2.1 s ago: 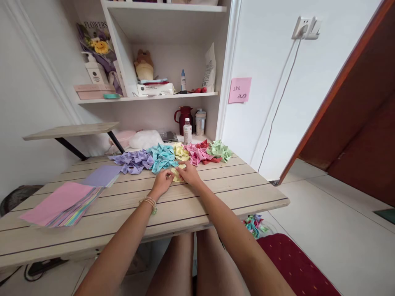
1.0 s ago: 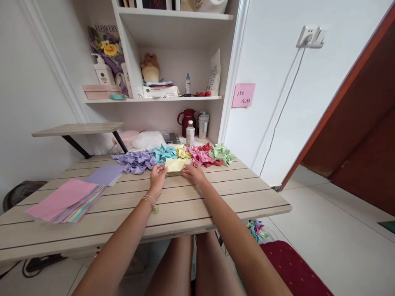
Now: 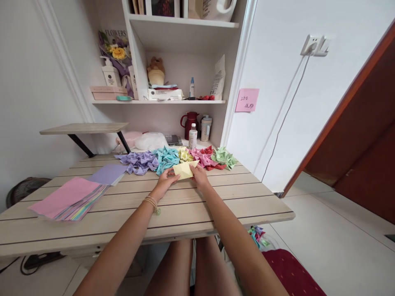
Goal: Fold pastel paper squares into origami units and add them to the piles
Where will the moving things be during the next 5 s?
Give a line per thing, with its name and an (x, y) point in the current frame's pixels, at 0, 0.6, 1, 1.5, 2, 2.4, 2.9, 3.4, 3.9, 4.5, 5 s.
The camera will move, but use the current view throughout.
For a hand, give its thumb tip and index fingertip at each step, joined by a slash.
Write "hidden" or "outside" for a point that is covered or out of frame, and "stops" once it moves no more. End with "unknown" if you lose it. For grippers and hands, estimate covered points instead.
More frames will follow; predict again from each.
yellow origami paper: (184, 170) (183, 171) (182, 172) (179, 175) (179, 176) (180, 177) (181, 178) (180, 179) (181, 179) (179, 179) (178, 177)
left hand: (181, 176)/(177, 170) (179, 173)/(177, 179) (181, 175)/(177, 173) (178, 174)/(175, 170) (177, 173)/(175, 170) (178, 175)/(180, 174) (180, 176)/(180, 175) (181, 179)/(181, 176) (181, 180)/(182, 178) (178, 174)/(173, 172) (174, 170)/(175, 176)
right hand: (189, 164)/(189, 165) (188, 165)/(189, 166) (183, 169)/(184, 170) (181, 174)/(182, 174) (179, 177)/(181, 177) (179, 178)/(181, 179) (180, 179)/(181, 181) (180, 180)/(181, 181) (181, 181)/(181, 181) (180, 175)/(178, 173) (179, 176)/(181, 175)

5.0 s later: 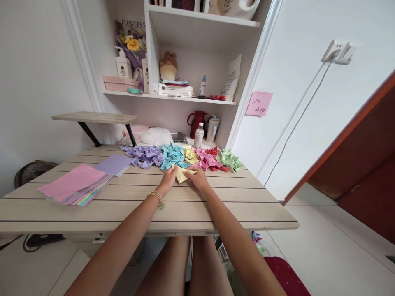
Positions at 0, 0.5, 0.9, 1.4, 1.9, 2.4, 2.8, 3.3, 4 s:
left hand: (180, 166)/(180, 172) (185, 171)/(184, 169) (183, 171)/(183, 171) (184, 174)/(184, 174) (184, 174)/(184, 176) stops

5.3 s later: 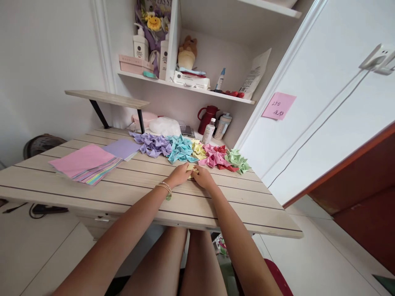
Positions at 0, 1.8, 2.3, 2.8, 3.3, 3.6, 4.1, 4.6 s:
yellow origami paper: (191, 170) (186, 164) (187, 167) (191, 164) (189, 167) (192, 166) (194, 170) (192, 176)
left hand: (191, 171)/(191, 172) (184, 158)/(183, 162) (188, 158)/(186, 163) (189, 159)/(186, 166) (188, 158)/(184, 166) (190, 160)/(186, 167) (190, 163)/(188, 170) (191, 165)/(191, 170)
right hand: (193, 173)/(190, 170) (192, 173)/(188, 165) (191, 168)/(192, 167) (194, 167)/(201, 167) (191, 167)/(190, 169) (192, 167)/(196, 170) (193, 165)/(198, 160) (193, 166)/(196, 165)

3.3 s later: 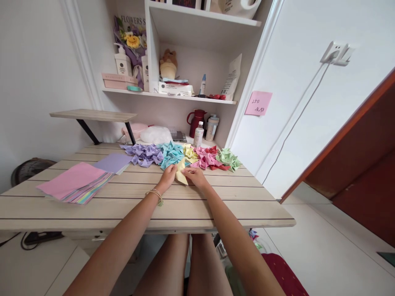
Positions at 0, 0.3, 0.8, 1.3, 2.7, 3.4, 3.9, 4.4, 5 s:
yellow origami paper: (181, 173) (184, 171) (186, 175) (184, 181) (188, 179) (187, 178) (187, 177) (187, 177) (186, 173)
left hand: (178, 164)/(176, 172) (181, 166)/(178, 173) (182, 169)/(181, 176) (183, 170)/(184, 176) (188, 174)/(185, 172) (189, 178)/(185, 171) (189, 176)/(186, 171) (190, 177)/(187, 172) (188, 183)/(187, 175)
right hand: (182, 172)/(182, 174) (182, 172)/(187, 175) (184, 170)/(190, 165) (184, 171)/(187, 170) (187, 167)/(188, 168) (184, 170)/(189, 168) (185, 171)/(187, 168) (185, 172)/(187, 168) (181, 180)/(187, 174)

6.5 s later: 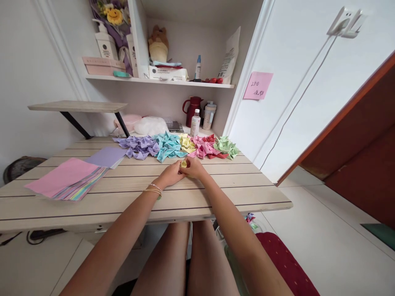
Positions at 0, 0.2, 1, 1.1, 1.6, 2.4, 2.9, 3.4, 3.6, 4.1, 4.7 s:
left hand: (186, 176)/(186, 168) (186, 176)/(186, 166) (185, 176)/(186, 166) (185, 176)/(186, 166) (187, 173)/(186, 165) (187, 171)/(182, 162) (186, 167)/(183, 164) (187, 169)/(186, 166) (187, 170)/(184, 168) stops
right hand: (180, 170)/(185, 166) (181, 170)/(184, 167) (181, 170)/(184, 167) (181, 170)/(184, 167) (180, 168)/(188, 167) (181, 163)/(185, 164) (181, 161)/(183, 162) (180, 164)/(183, 163) (179, 165)/(183, 164) stops

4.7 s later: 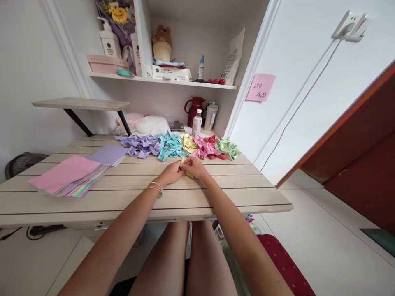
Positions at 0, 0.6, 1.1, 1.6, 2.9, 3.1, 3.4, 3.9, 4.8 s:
yellow origami paper: (184, 166) (182, 163) (184, 164) (184, 160) (180, 156) (179, 158) (176, 158) (176, 159) (179, 162)
left hand: (185, 171)/(182, 171) (186, 171)/(184, 170) (188, 169)/(184, 161) (186, 165)/(183, 159) (182, 158)/(182, 163) (181, 161)/(182, 163) (180, 162)/(180, 160) (180, 163)/(178, 159) (180, 164)/(181, 165)
right hand: (181, 167)/(185, 166) (180, 167)/(185, 164) (181, 163)/(183, 159) (188, 161)/(185, 161) (180, 165)/(179, 159) (181, 164)/(179, 158) (181, 165)/(177, 160) (179, 166)/(176, 157) (183, 165)/(178, 161)

